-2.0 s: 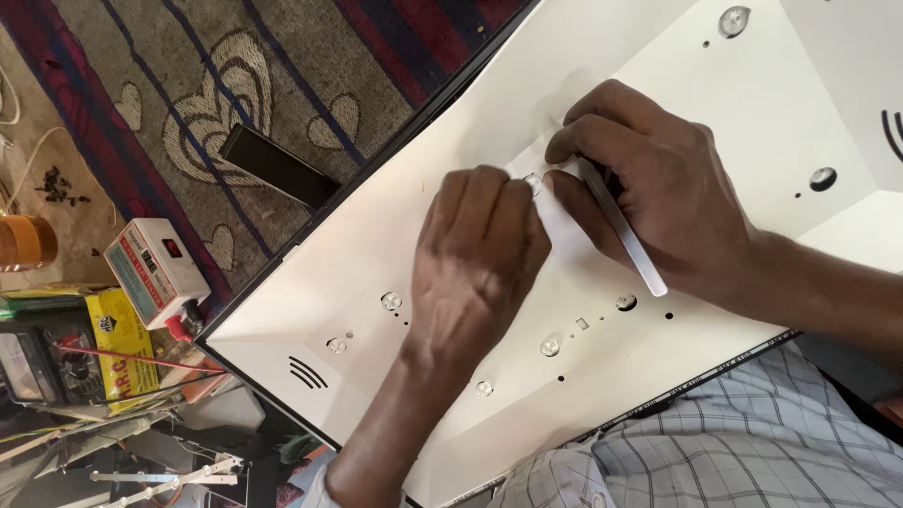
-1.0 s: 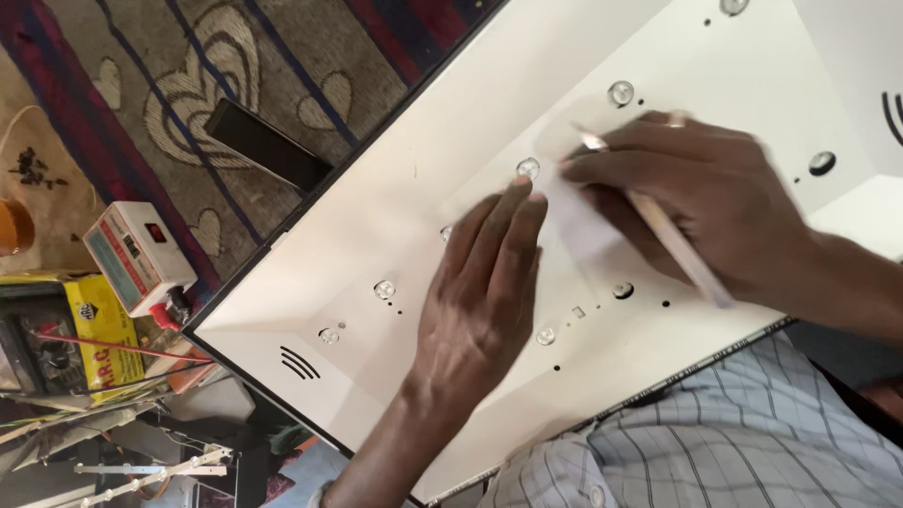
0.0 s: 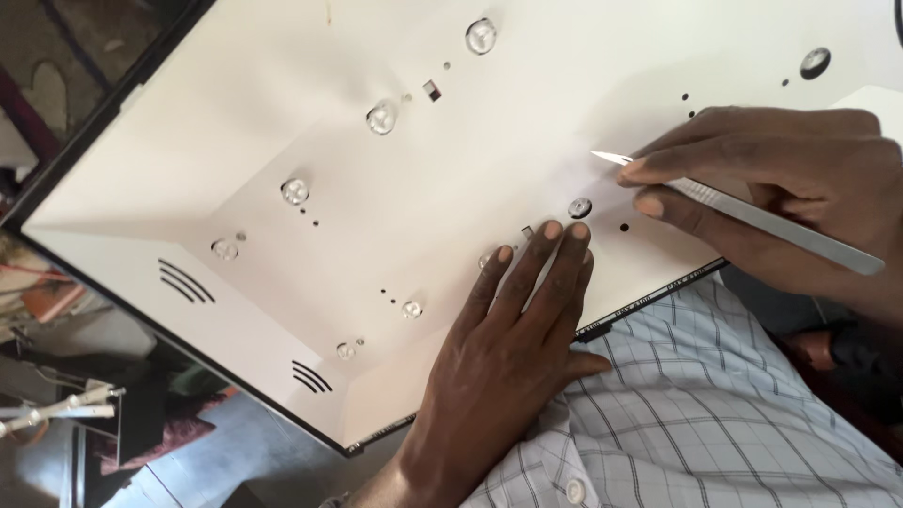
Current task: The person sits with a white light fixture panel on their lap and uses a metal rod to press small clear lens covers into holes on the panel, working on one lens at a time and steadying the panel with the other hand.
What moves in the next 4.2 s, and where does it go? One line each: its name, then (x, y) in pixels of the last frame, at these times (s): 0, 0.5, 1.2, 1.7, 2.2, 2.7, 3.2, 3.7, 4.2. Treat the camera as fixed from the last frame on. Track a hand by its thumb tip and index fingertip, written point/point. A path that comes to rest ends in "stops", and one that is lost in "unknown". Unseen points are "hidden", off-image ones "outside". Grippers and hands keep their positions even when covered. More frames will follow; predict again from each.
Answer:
metal scalpel: (736, 210) (667, 230) (752, 219) (719, 255) (681, 271) (702, 217) (759, 177) (728, 187) (756, 179)
left hand: (609, 372)/(580, 265) (596, 345)/(571, 267) (602, 352)/(568, 260) (603, 353)/(554, 260) (604, 353)/(554, 260) (601, 355)/(556, 258) (603, 351)/(570, 252) (602, 351)/(587, 235) (601, 352)/(595, 241)
right hand: (651, 204)/(641, 164) (620, 235)/(593, 204) (644, 202)/(619, 158) (633, 252)/(634, 222) (649, 255)/(624, 222) (642, 240)/(629, 191) (656, 196)/(656, 167) (642, 221)/(638, 185) (648, 208)/(625, 169)

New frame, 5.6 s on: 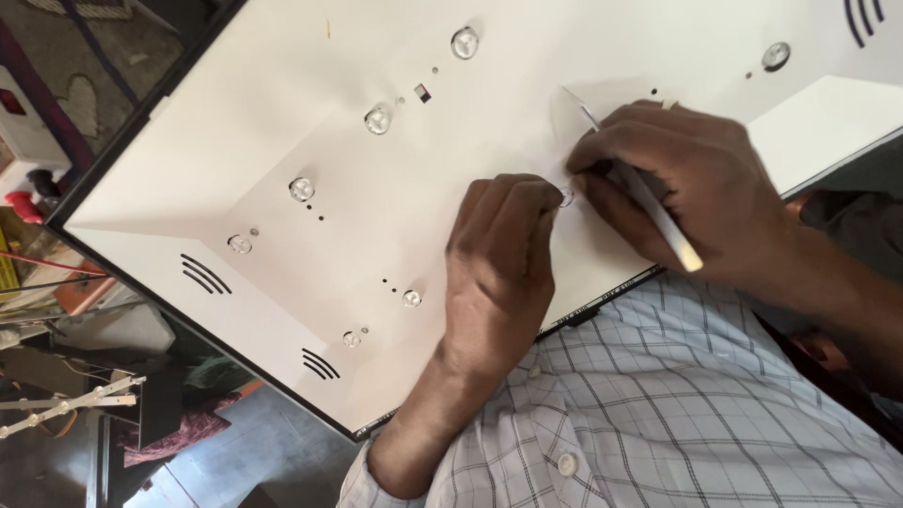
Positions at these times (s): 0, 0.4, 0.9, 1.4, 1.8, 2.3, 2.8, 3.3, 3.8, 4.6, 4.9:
metal scalpel: (635, 183) (629, 176) (687, 183) (701, 159) (691, 129) (684, 134) (686, 150) (695, 142) (687, 153) (692, 151) (696, 152)
left hand: (542, 211)/(552, 202) (521, 213)/(519, 208) (532, 232)/(530, 211) (555, 218)/(544, 187) (564, 217)/(549, 179) stops
right hand: (589, 186)/(581, 162) (576, 182)/(583, 162) (618, 182)/(605, 135) (613, 205)/(599, 182) (608, 192)/(598, 173) (605, 188)/(590, 171) (612, 189)/(594, 178) (607, 185)/(593, 175) (609, 191)/(590, 177) (617, 187)/(601, 177) (614, 186)/(605, 181)

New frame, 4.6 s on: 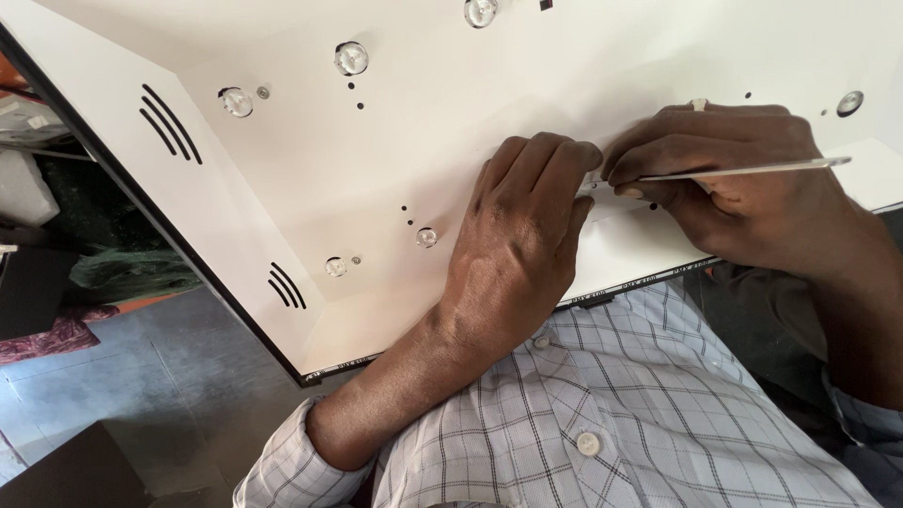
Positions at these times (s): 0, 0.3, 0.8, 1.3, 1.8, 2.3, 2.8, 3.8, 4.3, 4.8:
metal scalpel: (720, 172) (724, 174) (730, 171) (726, 227) (736, 245) (688, 262) (665, 273) (669, 283) (645, 289) (640, 291)
left hand: (584, 203)/(590, 159) (585, 202)/(591, 160) (587, 202)/(594, 160) (587, 200)/(591, 159) (584, 199)/(589, 161) (567, 197)/(585, 162) (566, 195)/(586, 160) (547, 187)/(581, 162) (552, 197)/(576, 163) (549, 199)/(573, 162)
right hand: (634, 188)/(627, 172) (632, 186)/(630, 177) (632, 183)/(632, 174) (622, 197)/(629, 185) (635, 194)/(643, 191) (605, 212)/(612, 203) (595, 202)/(600, 194) (599, 244)/(610, 226) (603, 263)/(599, 234) (597, 265)/(592, 239)

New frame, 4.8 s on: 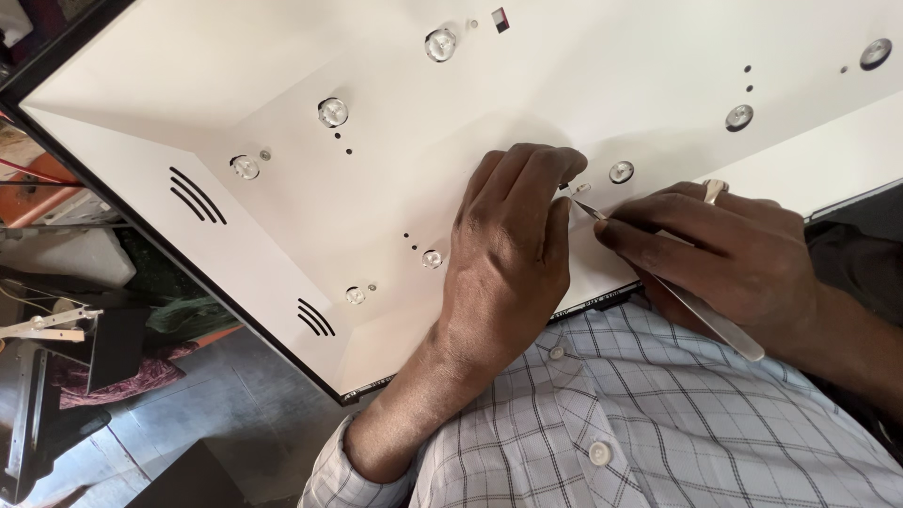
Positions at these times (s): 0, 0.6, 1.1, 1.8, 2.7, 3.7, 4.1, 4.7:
metal scalpel: (672, 282) (660, 284) (669, 279) (695, 256) (753, 239) (677, 275) stops
left hand: (556, 201)/(574, 162) (556, 200)/(571, 165) (554, 200)/(569, 166) (552, 203)/(570, 167) (559, 211)/(581, 192) (546, 218)/(573, 195) (554, 210)/(573, 189) (534, 219)/(569, 185)
right hand: (624, 259)/(612, 233) (629, 261)/(604, 229) (640, 260)/(611, 223) (632, 244)/(616, 210) (675, 221)/(668, 179) (615, 260)/(601, 224) (620, 267)/(606, 226) (621, 272)/(606, 225)

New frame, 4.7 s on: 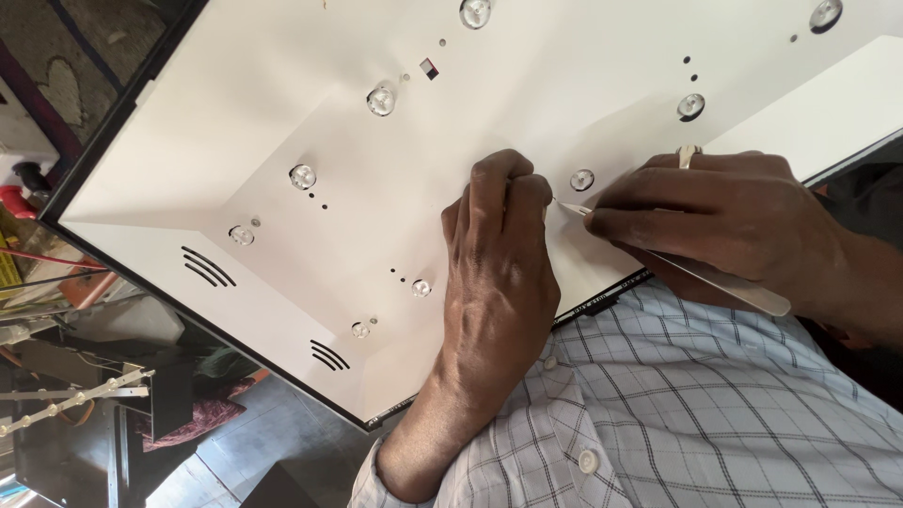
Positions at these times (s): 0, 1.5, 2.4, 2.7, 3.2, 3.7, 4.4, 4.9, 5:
metal scalpel: (673, 260) (636, 281) (616, 238) (763, 252) (815, 185) (685, 182) (654, 181) (677, 169) (720, 147)
left hand: (522, 228)/(546, 192) (509, 245)/(542, 192) (525, 202)/(536, 195) (528, 208)/(535, 185) (560, 203)/(556, 188) (579, 252)/(565, 183) (590, 257)/(579, 217) (582, 251)/(570, 179) (583, 251)/(571, 178)
right hand: (624, 266)/(598, 222) (603, 276)/(580, 245) (564, 227)/(553, 203) (689, 278)/(684, 263) (724, 194)/(699, 146) (620, 181)/(607, 149) (603, 167)/(598, 139) (598, 162)/(588, 129) (625, 126)/(610, 100)

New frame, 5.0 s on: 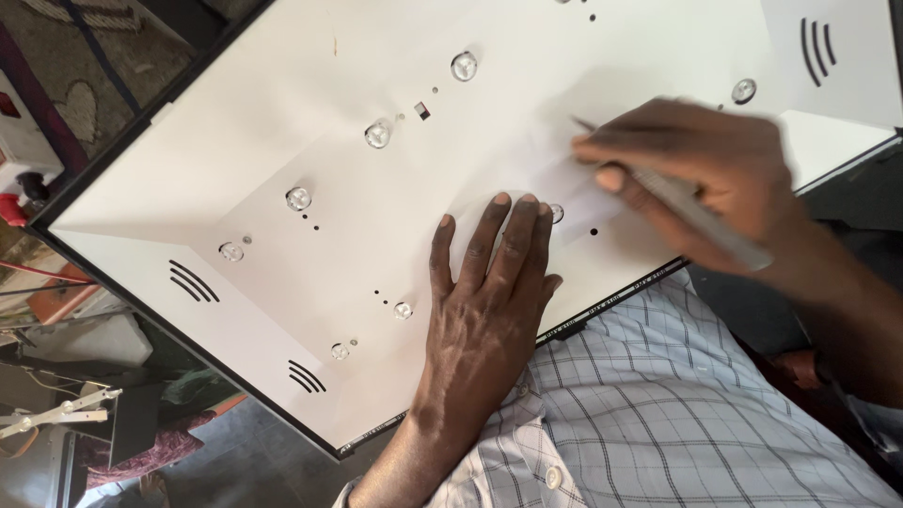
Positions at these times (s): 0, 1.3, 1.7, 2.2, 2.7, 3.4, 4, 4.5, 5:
metal scalpel: (672, 193) (607, 186) (606, 197) (609, 213) (701, 171) (725, 178) (853, 138) (823, 157) (845, 87)
left hand: (555, 283)/(545, 215) (541, 196)/(524, 216) (539, 202)/(523, 214) (523, 224)/(531, 220) (534, 233)/(530, 226) (555, 238)/(597, 185) (583, 223)/(599, 173) (583, 224)/(601, 177) (593, 223)/(607, 172)
right hand: (591, 171)/(578, 148) (561, 206)/(567, 186) (576, 212)/(570, 195) (568, 227)/(569, 205) (635, 163)/(640, 133) (673, 165)/(668, 128) (749, 146)/(765, 116) (741, 156)/(743, 123) (737, 130)/(745, 99)

